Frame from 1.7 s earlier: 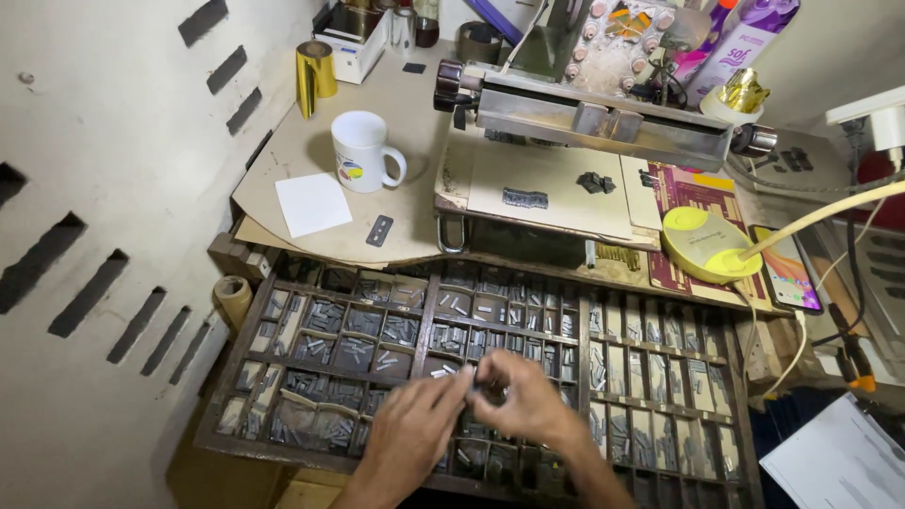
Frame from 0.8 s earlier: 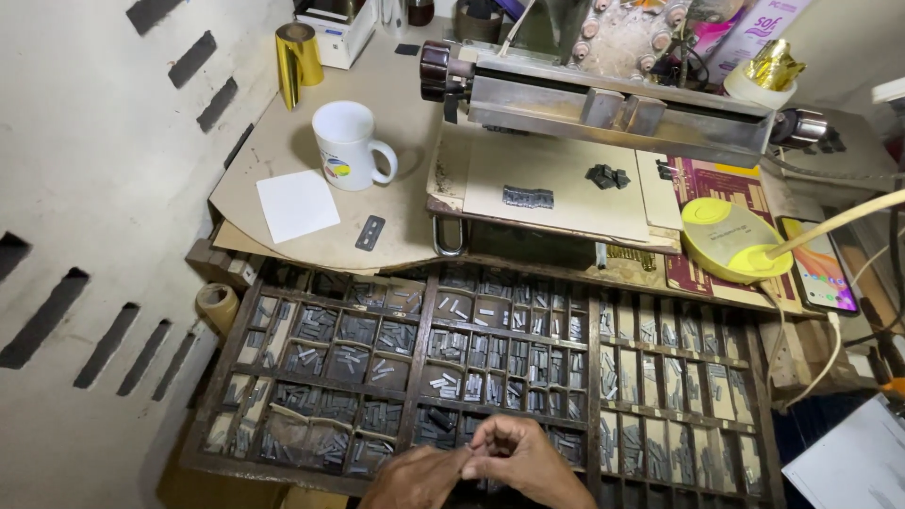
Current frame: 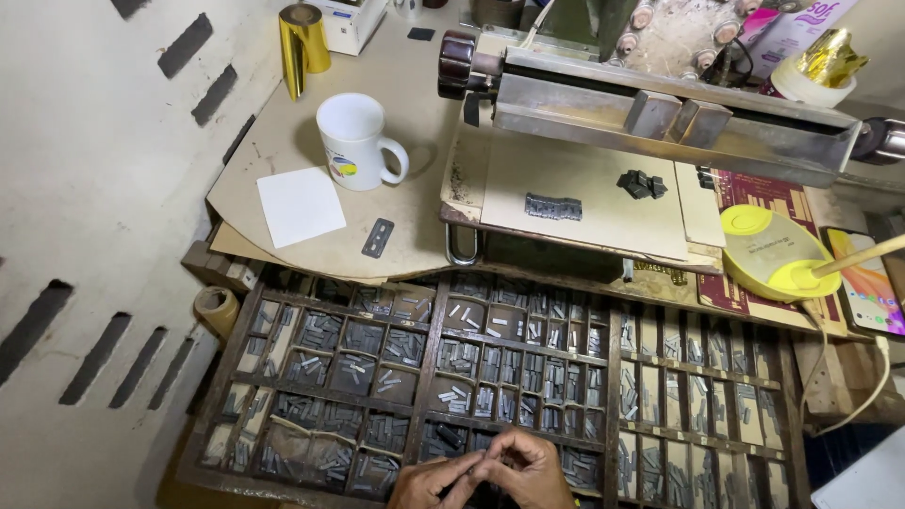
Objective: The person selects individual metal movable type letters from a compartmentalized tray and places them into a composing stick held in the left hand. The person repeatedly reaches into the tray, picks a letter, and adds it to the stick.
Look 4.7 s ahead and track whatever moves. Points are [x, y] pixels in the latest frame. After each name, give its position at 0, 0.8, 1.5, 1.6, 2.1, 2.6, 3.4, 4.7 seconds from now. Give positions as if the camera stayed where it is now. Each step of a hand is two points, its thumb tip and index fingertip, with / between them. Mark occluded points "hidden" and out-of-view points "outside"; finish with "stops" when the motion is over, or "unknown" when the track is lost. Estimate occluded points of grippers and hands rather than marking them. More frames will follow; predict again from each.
small row of metal type letters: hidden [472, 458] outside outside outside outside outside outside
left hand: [481, 473]/[483, 451] [466, 471]/[470, 452] outside/[474, 500] outside/[472, 503] outside outside outside outside
right hand: [477, 463]/[489, 460] [479, 471]/[481, 460] outside/[474, 502] outside/[474, 506] [521, 497]/[521, 485] [566, 435]/[570, 415] [516, 498]/[514, 487] outside

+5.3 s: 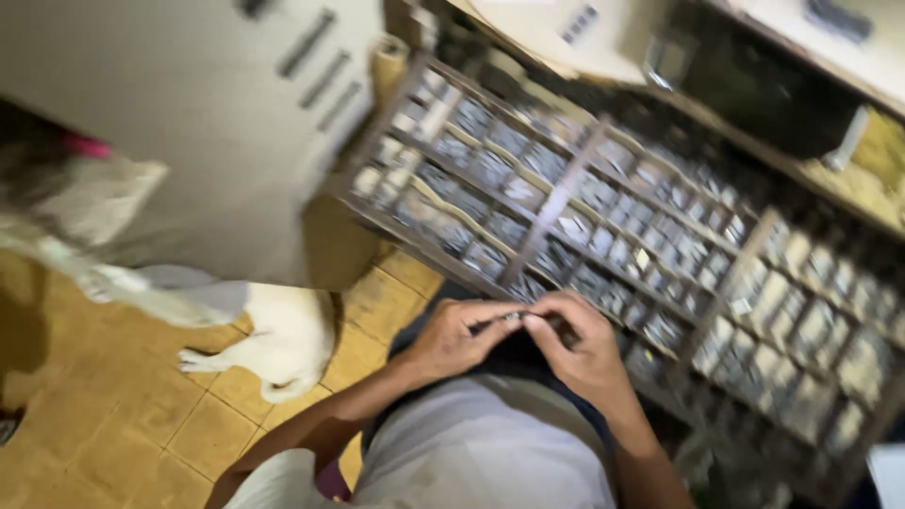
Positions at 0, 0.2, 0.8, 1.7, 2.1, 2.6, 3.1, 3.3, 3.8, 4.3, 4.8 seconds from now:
small row of metal type letters: [512, 318] [489, 306] [478, 300] [487, 306] [458, 287] [475, 293] [500, 299] [488, 305] [489, 304] stops
left hand: [513, 321]/[527, 303] [499, 312]/[509, 297] [483, 308]/[491, 304] [492, 312]/[501, 296] [466, 291]/[478, 269] [474, 297]/[488, 272] [490, 307]/[504, 286] [495, 310]/[508, 295] [499, 313]/[507, 297] [503, 315]/[511, 300] [500, 313]/[516, 296]
right hand: [530, 318]/[529, 308] [529, 286]/[529, 280] [443, 211]/[449, 180] [485, 253]/[482, 243] [467, 219]/[461, 203] [474, 300]/[469, 282] [510, 301]/[509, 293] [612, 308]/[611, 302] [677, 313]/[725, 298] [666, 325]/[718, 308] [532, 241]/[539, 231]

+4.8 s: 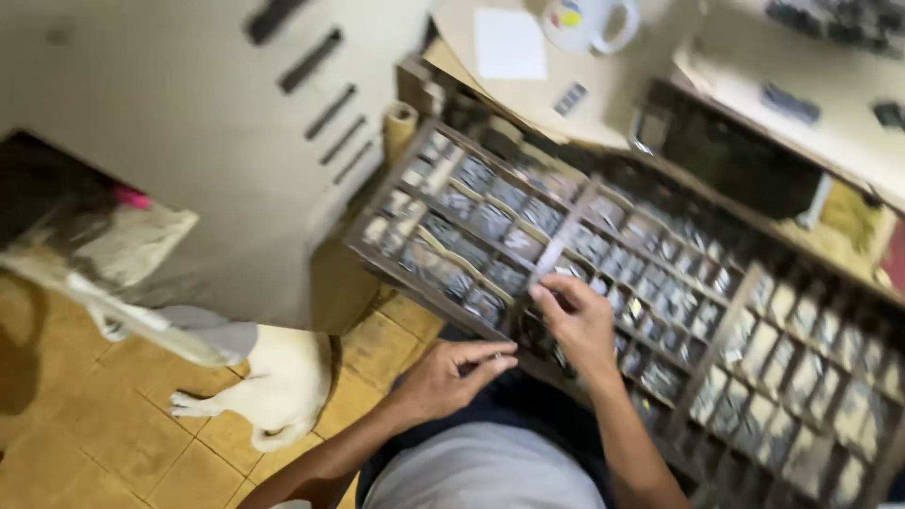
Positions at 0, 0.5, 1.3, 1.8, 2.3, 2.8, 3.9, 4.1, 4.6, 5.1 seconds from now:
small row of metal type letters: [498, 356] [458, 316] [497, 345] hidden hidden hidden hidden hidden hidden hidden
left hand: [504, 360]/[519, 343] [463, 323]/[476, 304] [498, 349]/[511, 325] [478, 355]/[491, 322] [482, 353]/[496, 320] [478, 353]/[494, 319] [486, 315]/[492, 314] [466, 253]/[475, 239] [457, 226]/[461, 218] [484, 140]/[477, 149]
right hand: [533, 290]/[540, 280] [474, 171]/[473, 162] [494, 353]/[491, 335] [586, 339]/[586, 329] [546, 296]/[544, 292] [521, 269]/[540, 241] [513, 199]/[508, 186] [501, 170]/[491, 148] [491, 166]/[481, 126] [495, 156]/[491, 140]

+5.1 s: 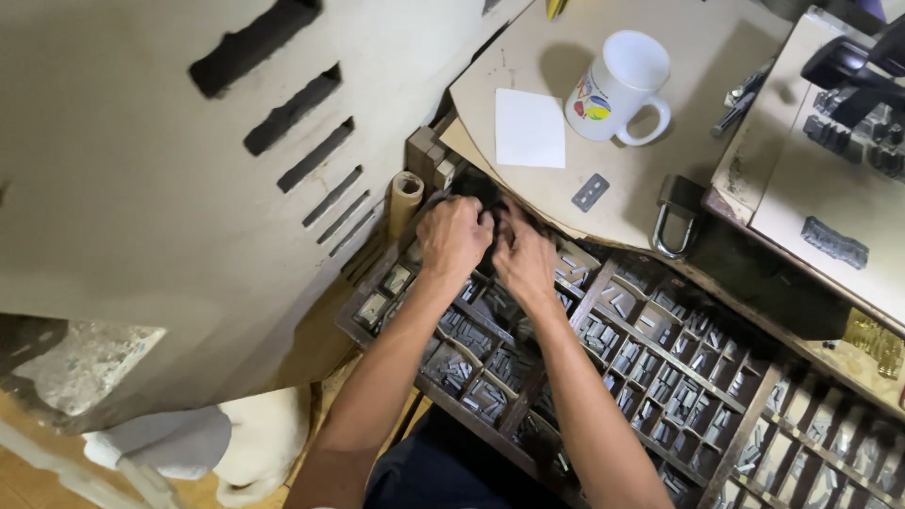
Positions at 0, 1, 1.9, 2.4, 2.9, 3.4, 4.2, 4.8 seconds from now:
left hand: [488, 219]/[479, 224] [478, 209]/[471, 208] [459, 241]/[463, 235] stops
right hand: [499, 237]/[494, 217] [494, 241]/[496, 208] [503, 215]/[496, 203] [500, 229]/[489, 221] [519, 236]/[499, 213] [520, 225]/[505, 213] [494, 222]/[491, 221] [524, 239]/[536, 261]

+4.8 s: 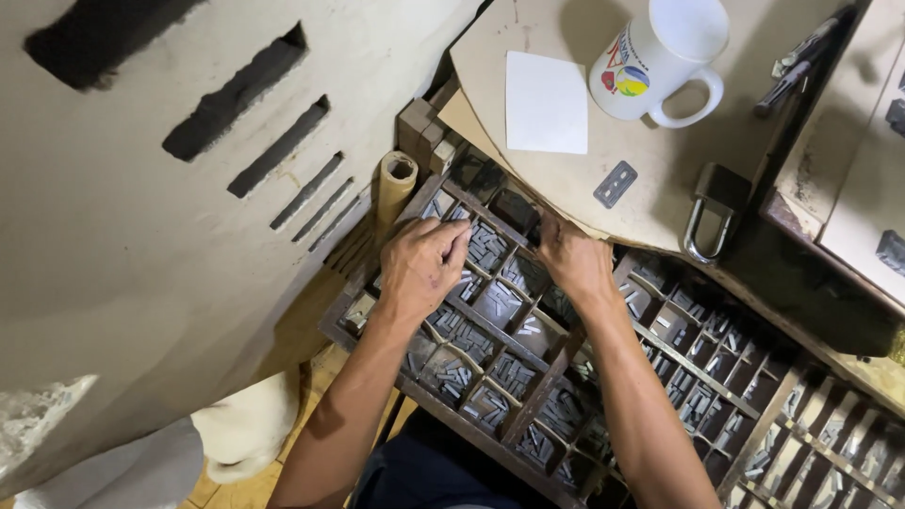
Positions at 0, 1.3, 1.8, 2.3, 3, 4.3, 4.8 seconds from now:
left hand: [464, 235]/[469, 230] [470, 232]/[473, 224] [469, 232]/[470, 219] [471, 231]/[473, 213] [474, 233]/[477, 211] [493, 246]/[507, 239] [484, 222]/[479, 204]
right hand: [536, 227]/[546, 251] [511, 215]/[507, 204] [525, 211]/[516, 201] [509, 206]/[503, 192] [513, 217]/[516, 208] [510, 251]/[512, 241] [511, 222]/[515, 219]

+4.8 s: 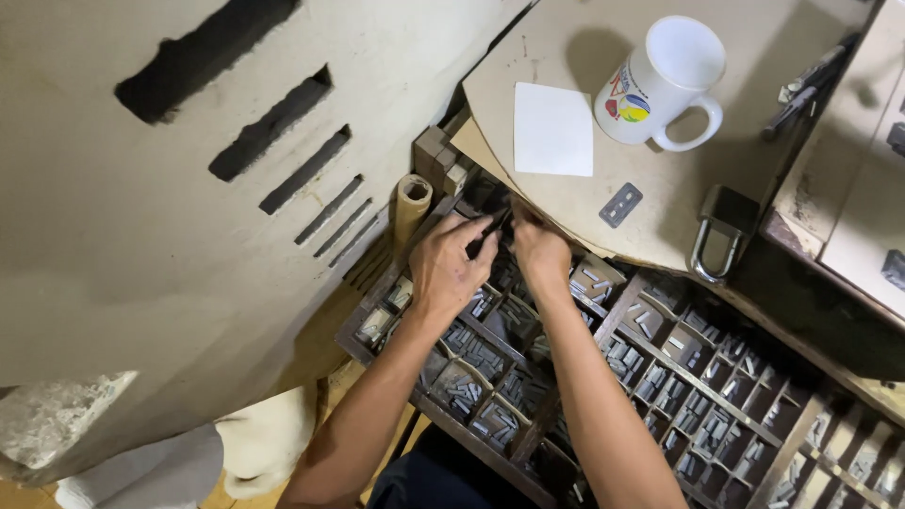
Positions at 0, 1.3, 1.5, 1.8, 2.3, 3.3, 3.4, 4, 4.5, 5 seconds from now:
left hand: [495, 238]/[490, 222] [482, 236]/[485, 224] [480, 236]/[484, 226] [483, 237]/[487, 226] [494, 251]/[505, 246] [489, 246]/[497, 239] [487, 244]/[494, 238] stops
right hand: [523, 240]/[527, 237] [544, 246]/[552, 261] [530, 220]/[538, 237] [528, 244]/[528, 250] [538, 254]/[534, 251] [581, 277]/[577, 291] [578, 275]/[574, 289] [568, 272]/[568, 284] [525, 239]/[525, 217] [552, 265]/[554, 255]

